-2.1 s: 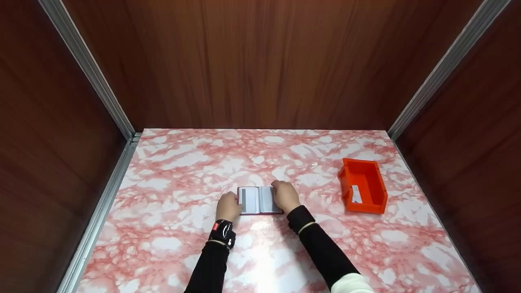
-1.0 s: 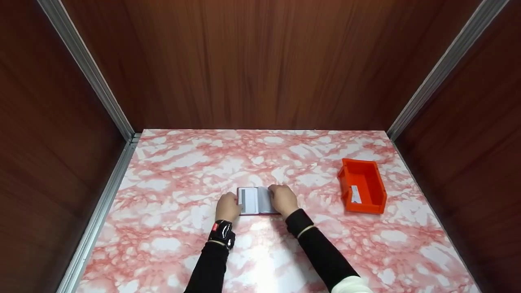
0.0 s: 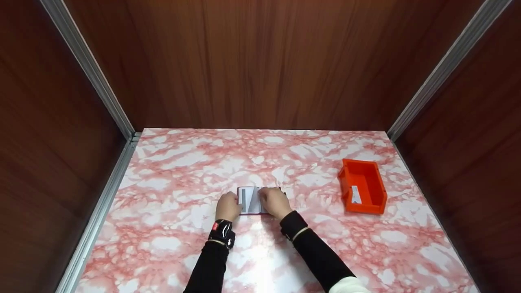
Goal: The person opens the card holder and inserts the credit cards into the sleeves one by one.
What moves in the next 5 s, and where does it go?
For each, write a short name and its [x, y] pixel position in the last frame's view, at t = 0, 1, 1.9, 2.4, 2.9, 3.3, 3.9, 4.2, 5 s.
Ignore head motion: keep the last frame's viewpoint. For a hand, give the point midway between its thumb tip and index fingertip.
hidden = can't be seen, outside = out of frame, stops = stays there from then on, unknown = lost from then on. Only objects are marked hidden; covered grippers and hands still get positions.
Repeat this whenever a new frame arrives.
right hand: [264, 192] [257, 196] [257, 196] [257, 196] [257, 198] [257, 197] [258, 195] [260, 193] [284, 182]

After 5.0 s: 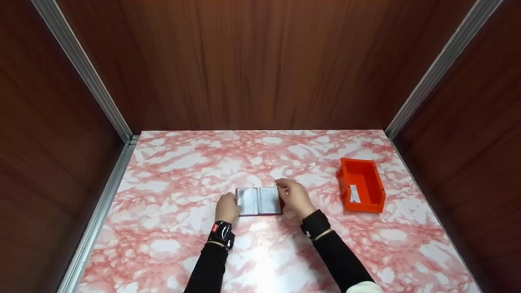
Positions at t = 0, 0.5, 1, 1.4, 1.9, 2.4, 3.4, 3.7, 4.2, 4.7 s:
right hand: [282, 182] [303, 179] [320, 175] [336, 174] [350, 174] [359, 177] [361, 182] [361, 185] stops

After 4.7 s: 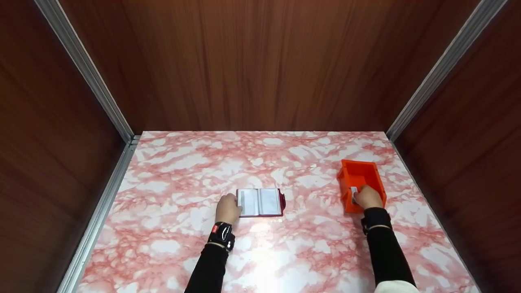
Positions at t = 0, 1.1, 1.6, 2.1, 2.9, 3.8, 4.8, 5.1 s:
white printed credit card: [354, 194] [354, 195] [355, 195] [355, 195] [355, 192] [356, 188] [361, 178] [362, 174]
right hand: [361, 190] [362, 187] [361, 186] [361, 185] [362, 187] [368, 183] [375, 172] [377, 168]

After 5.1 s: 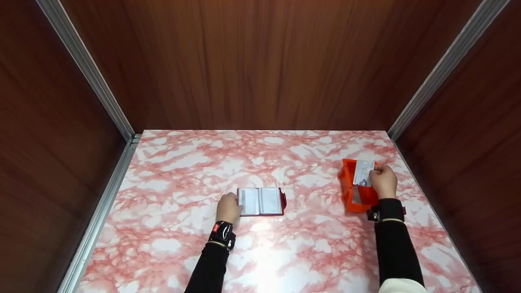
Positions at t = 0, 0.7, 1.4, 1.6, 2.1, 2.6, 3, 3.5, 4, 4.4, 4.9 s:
white printed credit card: [363, 173] [352, 169] [331, 168] [325, 169] [310, 171] [295, 177] [285, 183] [272, 189] [266, 194] [264, 197] [262, 200]
right hand: [378, 167] [367, 162] [345, 162] [339, 163] [323, 166] [307, 172] [297, 177] [285, 183] [279, 187] [276, 188] [274, 191]

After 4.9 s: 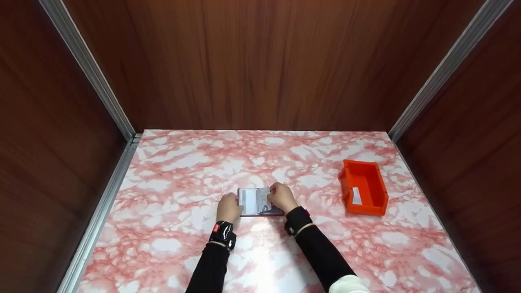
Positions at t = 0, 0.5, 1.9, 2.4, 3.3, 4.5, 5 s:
white printed credit card: [263, 200] [261, 200] [254, 201] [250, 201] stops
right hand: [275, 191] [274, 192] [267, 193] [263, 193] [262, 194] [278, 186] [278, 187]

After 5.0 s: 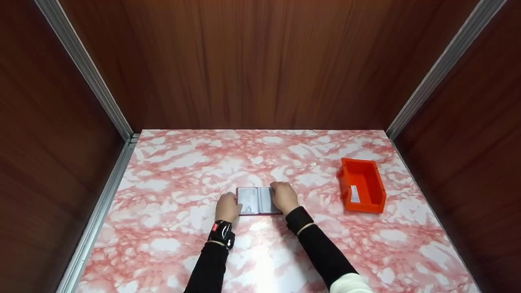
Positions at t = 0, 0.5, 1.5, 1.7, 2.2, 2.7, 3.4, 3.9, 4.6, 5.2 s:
right hand: [277, 186] [277, 188] [274, 189] [272, 190] [266, 191] [261, 193] stops

